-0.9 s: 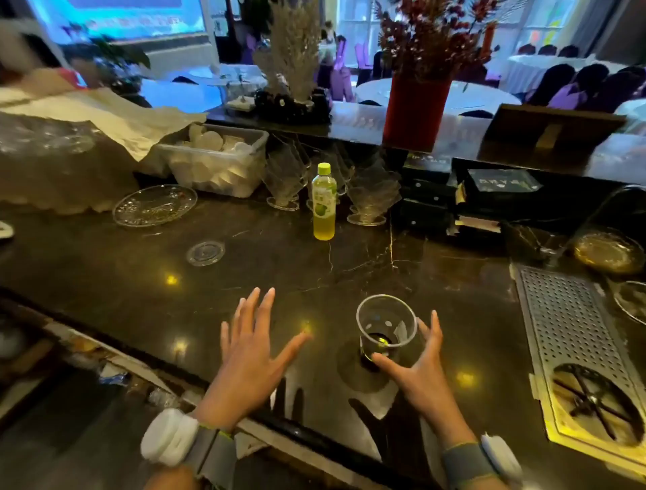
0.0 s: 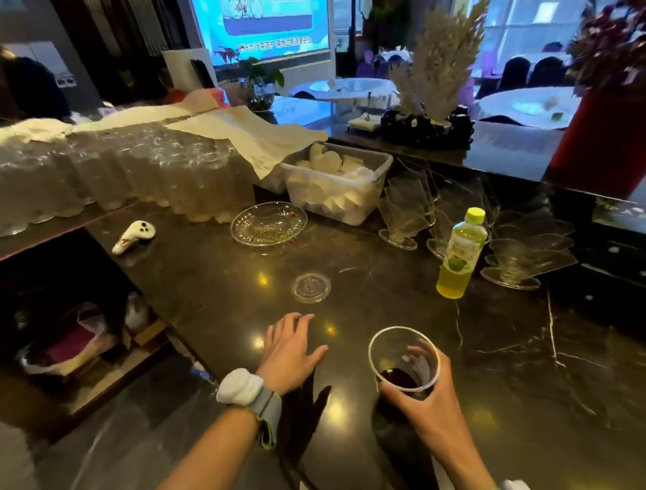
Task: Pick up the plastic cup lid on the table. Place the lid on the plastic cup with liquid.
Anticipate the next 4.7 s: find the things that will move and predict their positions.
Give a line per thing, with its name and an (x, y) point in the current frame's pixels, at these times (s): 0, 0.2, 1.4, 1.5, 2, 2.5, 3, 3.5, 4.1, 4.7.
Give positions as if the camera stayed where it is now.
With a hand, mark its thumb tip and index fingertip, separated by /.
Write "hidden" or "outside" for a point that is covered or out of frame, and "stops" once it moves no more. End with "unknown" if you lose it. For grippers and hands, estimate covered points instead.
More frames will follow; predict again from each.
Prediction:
clear plastic cup lid: (311, 288) (311, 288) (311, 288) (300, 277) (299, 286) (325, 285) (352, 303) (350, 309) (358, 310) (359, 315)
clear plastic cup with dark liquid: (402, 370) (363, 335) (343, 311) (341, 311) (335, 306) (337, 309) (334, 307) (338, 314) stops
left hand: (326, 343)/(313, 311) (307, 315)/(302, 294) (291, 285)/(294, 281) (287, 287)/(287, 279) (284, 287)/(287, 278) (293, 282)/(290, 279) (312, 305)/(314, 298) (316, 310)/(315, 303) (319, 301)/(328, 284) (322, 301)/(329, 284)
right hand: (374, 391)/(412, 338) (338, 355)/(378, 313) (318, 329)/(359, 295) (318, 327)/(357, 294) (310, 321)/(351, 289) (313, 324)/(353, 290) (346, 299)/(372, 278) (352, 306)/(352, 290) (360, 307)/(358, 297) (363, 313)/(363, 311)

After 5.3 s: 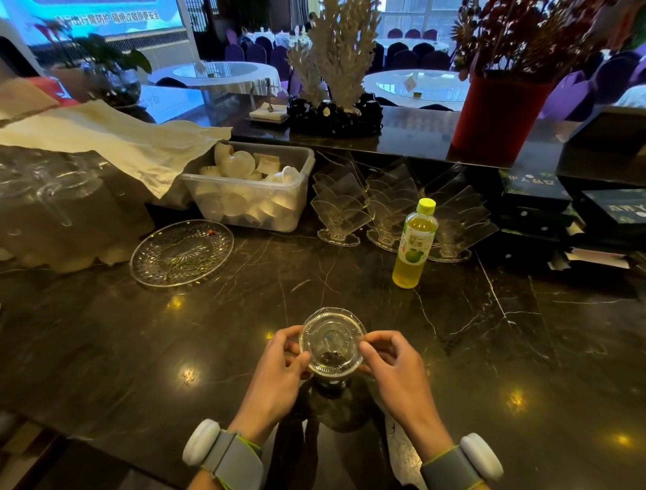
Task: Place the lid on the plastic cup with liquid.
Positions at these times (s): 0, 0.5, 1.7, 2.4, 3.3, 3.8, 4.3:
clear plastic cup lid: (332, 340) (331, 340) (331, 342) (331, 342) (331, 342) (334, 346) (347, 283)
clear plastic cup with dark liquid: (332, 357) (331, 356) (331, 355) (331, 353) (331, 353) (334, 357) (346, 299)
left hand: (309, 351)/(308, 324) (309, 352)/(309, 326) (318, 321)/(317, 316) (320, 306)/(322, 311) (320, 308)/(326, 310) (318, 323)/(321, 327) (325, 277)/(327, 281)
right hand: (361, 344)/(362, 339) (357, 330)/(355, 326) (358, 334)/(350, 311) (356, 333)/(349, 310) (356, 333)/(347, 309) (361, 328)/(346, 324) (409, 324)/(398, 320)

